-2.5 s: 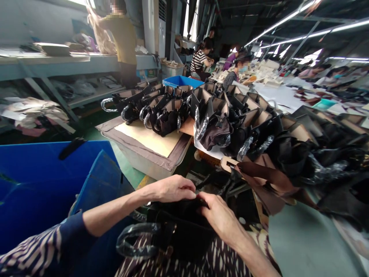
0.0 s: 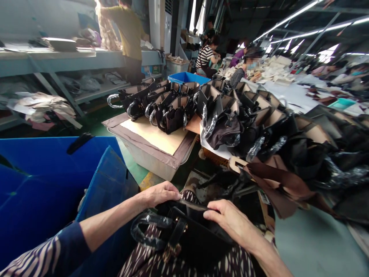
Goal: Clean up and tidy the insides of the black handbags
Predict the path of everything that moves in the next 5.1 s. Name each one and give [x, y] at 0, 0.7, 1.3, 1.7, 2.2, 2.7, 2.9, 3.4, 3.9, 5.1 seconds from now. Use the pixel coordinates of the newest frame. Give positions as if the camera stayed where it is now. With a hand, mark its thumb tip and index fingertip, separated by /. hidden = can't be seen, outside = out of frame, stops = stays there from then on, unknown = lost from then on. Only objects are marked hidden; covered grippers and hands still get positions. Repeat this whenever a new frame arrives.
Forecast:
left hand: [183, 196]/[174, 204] [185, 197]/[176, 206] [192, 204]/[188, 205] [191, 204]/[185, 203] [186, 198]/[184, 202] [186, 197]/[184, 201] [186, 197]/[184, 201] [186, 196]/[183, 201] [182, 210]/[183, 193] [181, 205]/[185, 201]
right hand: [207, 212]/[212, 222] [197, 201]/[205, 212] [199, 197]/[207, 206] [198, 195]/[204, 205] [199, 193]/[203, 206] [205, 204]/[201, 207] [205, 209]/[200, 206] [203, 202]/[205, 210] [195, 201]/[193, 207] [195, 202]/[197, 210]

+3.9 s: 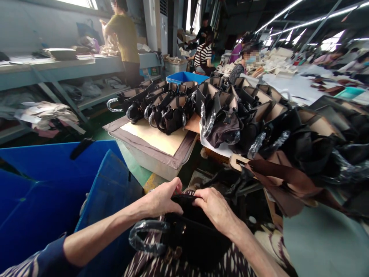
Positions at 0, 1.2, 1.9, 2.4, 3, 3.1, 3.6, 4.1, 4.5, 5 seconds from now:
black handbag with plastic-wrapped handles: [193, 233] [194, 231] [195, 231] [193, 231] [194, 229] [195, 229] [188, 230] [188, 230] [194, 224] [195, 223]
left hand: [182, 212]/[183, 194] [181, 207]/[186, 203] [184, 199]/[187, 199] [183, 199]/[188, 202] [190, 204]/[187, 206] [190, 203]/[188, 207] [188, 204]/[188, 209] [188, 201]/[187, 207] [188, 202]/[188, 207] [187, 202]/[185, 210]
right hand: [195, 202]/[194, 208] [195, 203]/[197, 211] [196, 203]/[194, 208] [196, 201]/[197, 206] [201, 202]/[193, 205] [202, 204]/[192, 206] [202, 208]/[195, 211] [202, 220]/[196, 226] [216, 214]/[206, 205] [217, 207]/[211, 197]

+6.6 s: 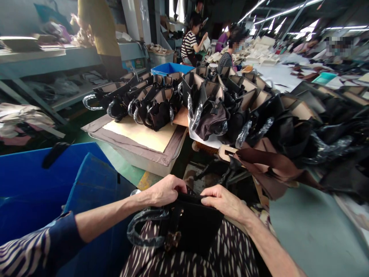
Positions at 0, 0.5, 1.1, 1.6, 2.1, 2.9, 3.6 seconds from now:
black handbag with plastic-wrapped handles: [187, 224] [186, 224] [186, 226] [187, 227] [186, 227] [184, 230] [180, 228]
left hand: [173, 197]/[185, 199] [182, 197]/[189, 196] [188, 198]/[188, 200] [193, 205]/[198, 201] [195, 199]/[194, 203] [194, 201]/[191, 207] [192, 196]/[184, 205]
right hand: [205, 205]/[205, 210] [205, 204]/[206, 209] [205, 204]/[204, 210] [204, 205]/[204, 210] [202, 203]/[204, 209] [201, 199]/[197, 205] [207, 201]/[207, 203]

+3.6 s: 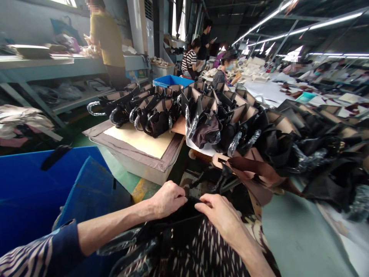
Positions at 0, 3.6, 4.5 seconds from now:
black handbag with plastic-wrapped handles: [174, 229] [183, 217] [194, 237]
left hand: [186, 199]/[179, 207] [160, 203]/[171, 202] [177, 225]/[195, 204]
right hand: [199, 204]/[200, 206] [229, 228]/[221, 232] [220, 231]/[214, 230]

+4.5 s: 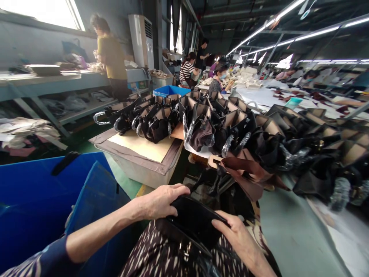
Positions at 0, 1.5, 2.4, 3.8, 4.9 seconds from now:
black handbag with plastic-wrapped handles: [190, 225] [187, 218] [185, 219] [197, 218] [214, 232]
left hand: [175, 214]/[191, 196] [176, 205]/[184, 203] [177, 206]/[183, 206] [176, 197]/[184, 192] [199, 197]/[205, 197]
right hand: [213, 219]/[209, 220] [213, 220]/[208, 212] [205, 208]/[201, 206] [199, 188]/[201, 194] [214, 197]/[213, 201]

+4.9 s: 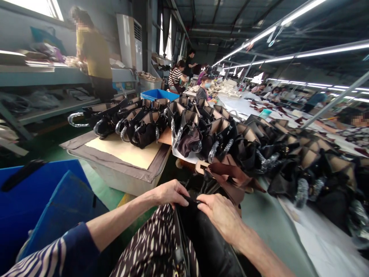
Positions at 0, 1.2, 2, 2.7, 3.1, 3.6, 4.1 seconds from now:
black handbag with plastic-wrapped handles: [202, 242] [201, 229] [198, 238] [180, 228] [169, 245] stops
left hand: [188, 207]/[193, 205] [199, 195]/[204, 186] [203, 201]/[211, 188] [174, 192]/[174, 198] [163, 213]/[162, 217] [165, 210]/[161, 219] [151, 208]/[158, 206]
right hand: [202, 205]/[201, 210] [205, 190]/[203, 192] [207, 195]/[205, 199] [200, 195]/[203, 204] [192, 211]/[196, 223] [176, 210]/[180, 217] [168, 210]/[172, 220]

